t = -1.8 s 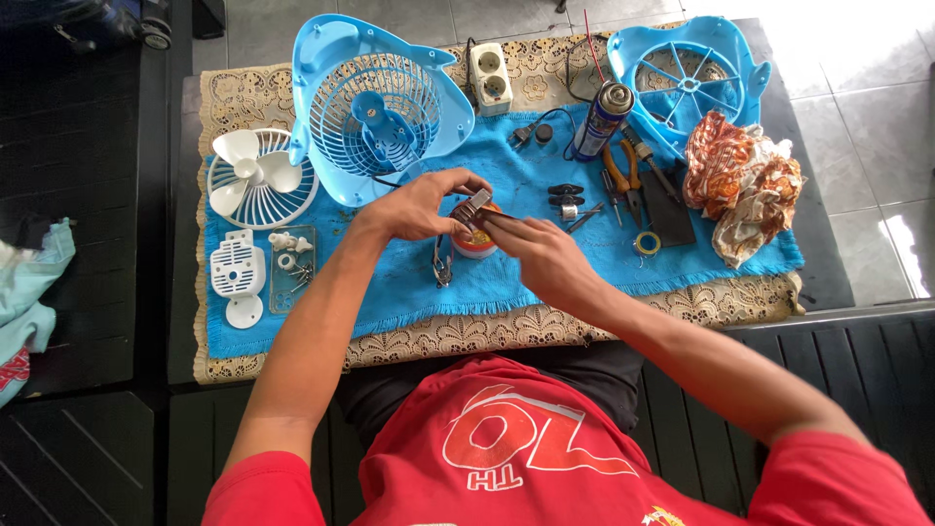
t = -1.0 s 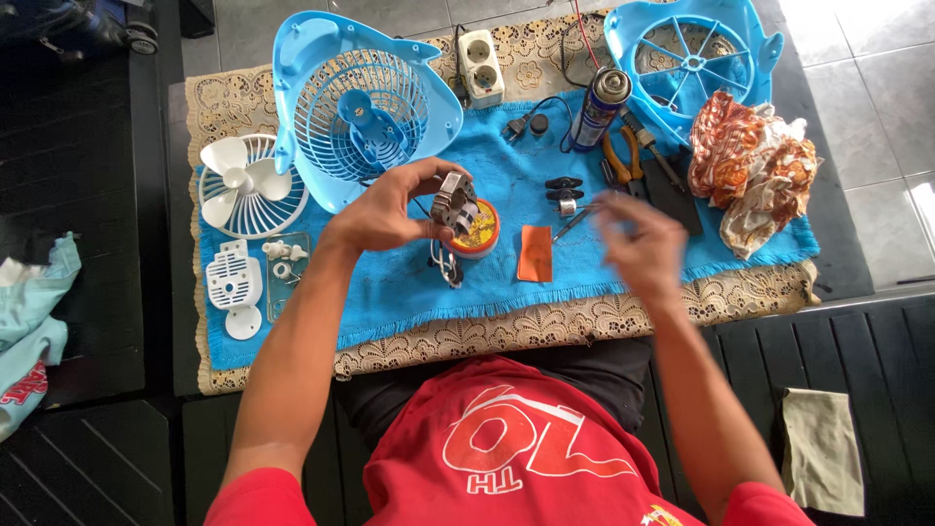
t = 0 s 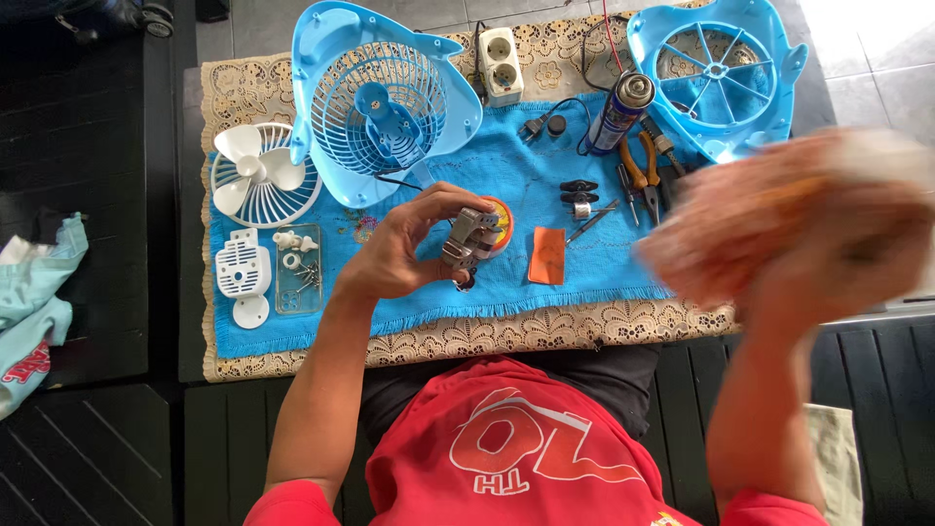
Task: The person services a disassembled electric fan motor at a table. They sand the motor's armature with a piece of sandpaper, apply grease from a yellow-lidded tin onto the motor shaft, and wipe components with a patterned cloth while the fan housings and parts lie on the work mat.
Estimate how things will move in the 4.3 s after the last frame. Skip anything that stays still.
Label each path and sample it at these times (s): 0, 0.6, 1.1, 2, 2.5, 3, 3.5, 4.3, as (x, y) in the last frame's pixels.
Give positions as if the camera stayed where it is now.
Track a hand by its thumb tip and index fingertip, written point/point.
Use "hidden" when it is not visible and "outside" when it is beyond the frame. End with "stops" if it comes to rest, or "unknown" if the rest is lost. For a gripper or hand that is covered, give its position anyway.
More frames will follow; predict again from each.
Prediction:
metal fan motor stator with wires: (467, 238) (460, 232) (490, 239) (457, 229) (454, 233) (458, 227) (455, 230) (463, 237)
orange and white patterned cloth: (774, 219) (550, 273) (533, 289) (522, 287) (536, 291) (532, 304) (534, 298) (529, 305)
left hand: (472, 290)/(487, 209) (470, 282)/(480, 202) (476, 272)/(508, 212) (450, 260)/(478, 202) (459, 285)/(478, 205) (459, 264)/(469, 196) (462, 271)/(474, 194) (458, 271)/(479, 203)
right hand: (822, 191)/(819, 190) (492, 283)/(470, 241) (507, 256)/(481, 258) (526, 233)/(521, 218) (486, 269)/(474, 236) (483, 258)/(474, 245) (480, 262)/(469, 238) (481, 261)/(464, 255)

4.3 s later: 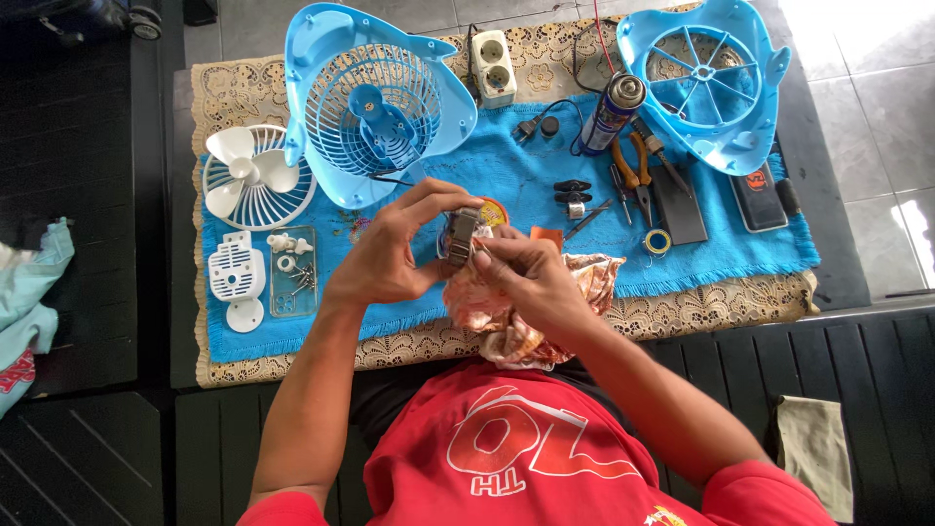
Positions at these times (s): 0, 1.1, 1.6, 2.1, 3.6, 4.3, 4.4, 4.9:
metal fan motor stator with wires: (460, 237) (436, 239) (444, 228) (456, 230) (448, 231) (435, 227) stops
orange and white patterned cloth: (526, 304) (523, 314) (526, 293) (529, 284) (550, 286) stops
blue spray can with red straw: (611, 113) (611, 113) (611, 113) (611, 113) (612, 111) (705, 200) (709, 210) (618, 235)
left hand: (455, 271)/(476, 204) (437, 209)/(458, 232) (422, 244)/(460, 201) (459, 266)/(468, 192) (442, 216)/(459, 211) (417, 204)/(449, 207) (419, 203)/(453, 212) (436, 200)/(451, 234)
right hand: (478, 261)/(461, 255) (496, 251)/(457, 218) (521, 218)/(521, 208) (495, 239)/(493, 221) (590, 124)/(653, 80) (671, 169)/(692, 123) (669, 186)/(678, 125) (571, 250)/(546, 188)

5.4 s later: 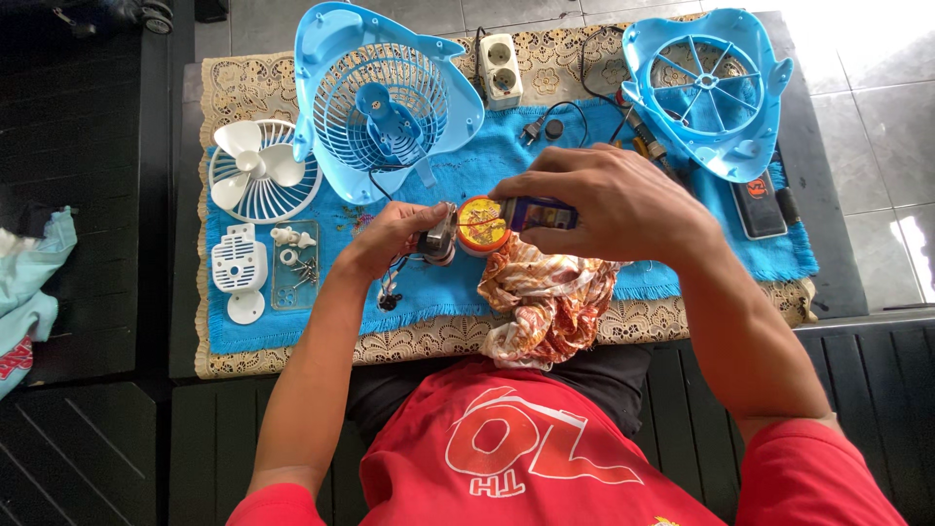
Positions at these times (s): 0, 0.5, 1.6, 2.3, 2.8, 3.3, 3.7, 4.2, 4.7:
metal fan motor stator with wires: (438, 234) (433, 235) (431, 238) (430, 239) (428, 240) (424, 237) (432, 236) (413, 227) (418, 226)
blue spray can with red straw: (552, 216) (532, 220) (519, 231) (515, 232) (515, 233) (585, 214) (591, 152) (556, 144) (556, 142)
left hand: (442, 205)/(451, 236) (437, 205)/(445, 234) (435, 210)/(445, 235) (435, 211)/(443, 238) (433, 209)/(442, 236) (421, 206)/(440, 228) (436, 206)/(439, 236) (420, 189)/(429, 225) (428, 195)/(433, 224)
right hand: (529, 239)/(497, 191) (516, 245)/(479, 199) (498, 256)/(463, 215) (499, 259)/(452, 219) (500, 259)/(451, 218) (561, 246)/(547, 177) (580, 155)/(623, 89) (536, 149)/(580, 95) (538, 183)/(559, 167)

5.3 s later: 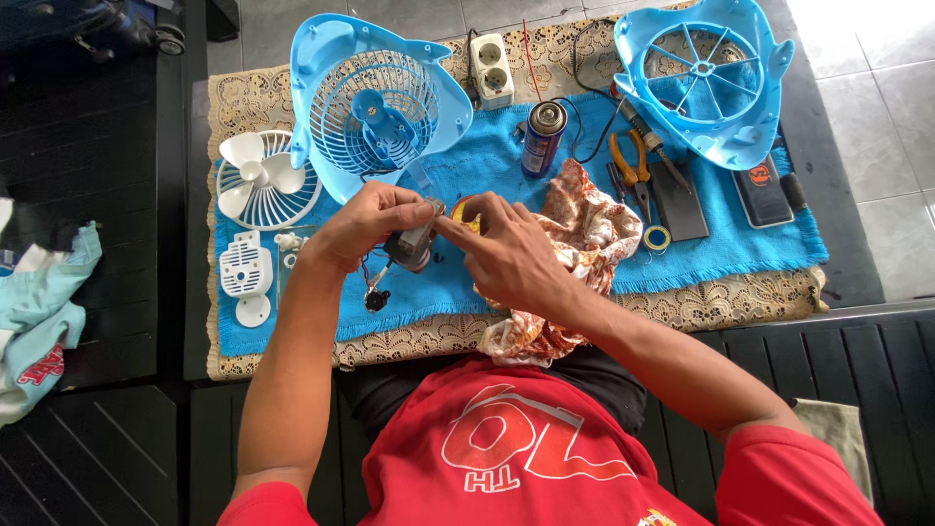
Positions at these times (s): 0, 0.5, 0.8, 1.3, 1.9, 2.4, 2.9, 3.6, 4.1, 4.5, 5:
metal fan motor stator with wires: (415, 238) (414, 236) (426, 233) (416, 241) (419, 221) (416, 221) (421, 235) (441, 237) (428, 237) (434, 241) (429, 245)
left hand: (428, 206)/(430, 228) (417, 219)/(432, 213) (419, 249)/(438, 208) (407, 232)/(431, 213) (422, 180)/(443, 209) (421, 180)/(435, 212) (413, 221)/(434, 206) (436, 282)/(437, 209) (423, 269)/(429, 210) (425, 278)/(433, 220) (423, 285)/(424, 221)
right hand: (474, 256)/(430, 213) (464, 285)/(422, 226) (509, 253)/(435, 223) (459, 292)/(430, 228) (482, 202)/(433, 208) (466, 250)/(435, 219) (458, 263)/(426, 227) (466, 285)/(442, 246) (471, 293)/(437, 240) (483, 282)/(436, 241) (497, 286)/(452, 252)

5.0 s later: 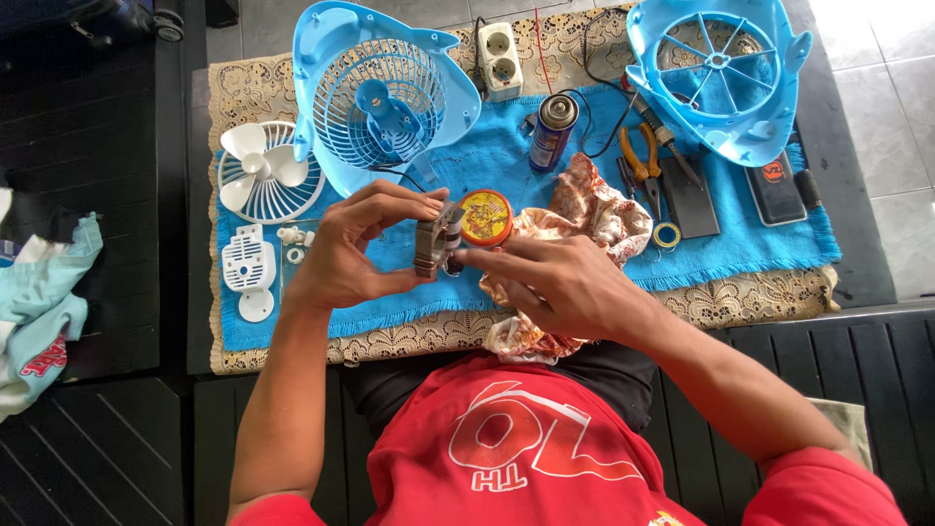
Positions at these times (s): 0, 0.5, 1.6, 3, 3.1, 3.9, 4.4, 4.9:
metal fan motor stator with wires: (437, 243) (437, 243) (416, 241) (413, 240) (415, 241) (423, 243) (426, 251) (424, 241)
orange and white patterned cloth: (581, 238) (581, 238) (581, 238) (581, 238) (581, 238) (581, 238) (557, 269) (553, 265)
left hand: (430, 283)/(432, 218) (423, 277)/(441, 223) (403, 219)/(433, 221) (413, 203)/(434, 223) (420, 204)/(439, 219) (407, 229)/(437, 216) (417, 277)/(438, 220) (429, 269)/(428, 216)
right hand: (505, 285)/(460, 249) (479, 289)/(447, 247) (473, 247)/(424, 222) (491, 251)/(430, 223) (485, 267)/(434, 232) (507, 260)/(451, 222) (589, 237)/(593, 212) (558, 270)/(566, 245)

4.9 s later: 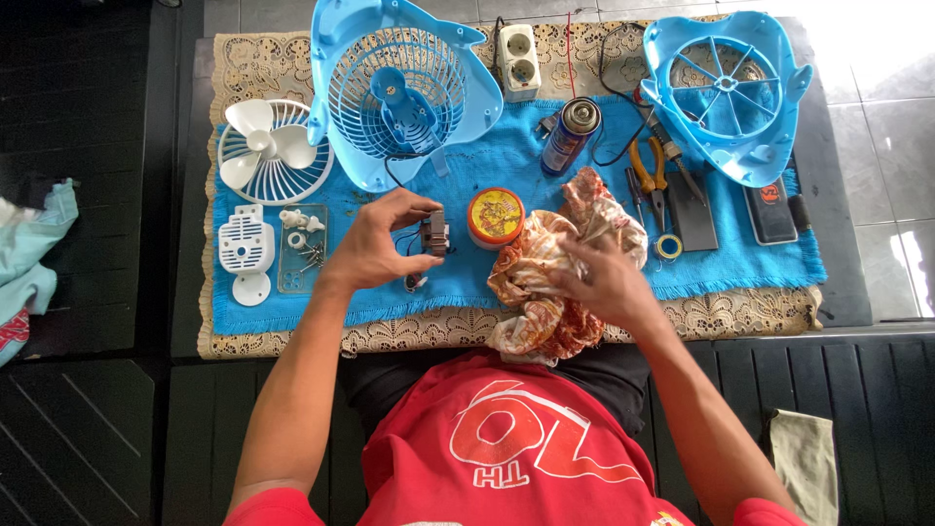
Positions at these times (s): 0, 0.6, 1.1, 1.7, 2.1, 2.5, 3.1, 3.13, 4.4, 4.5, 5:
orange and white patterned cloth: (558, 267) (579, 271) (568, 274) (560, 276) (546, 285) (533, 296) (549, 293) (550, 293) (639, 275) stops
left hand: (437, 263)/(439, 209) (459, 255)/(451, 207) (451, 247)/(442, 198) (458, 245)/(440, 191) (539, 300)/(528, 234) (520, 260)/(527, 252) (540, 265)/(544, 257) (542, 266)/(546, 257) (583, 231)/(588, 203) (581, 227)/(583, 206) (592, 237)/(582, 224)
right hand: (560, 272)/(568, 248) (602, 261)/(621, 266) (585, 260)/(588, 262) (597, 254)/(589, 251) (581, 237)/(565, 256) (545, 265)/(535, 264) (595, 258)/(602, 251) (589, 263)/(596, 250) (670, 232)/(665, 238) (662, 245)/(655, 248) (690, 245)/(672, 242)

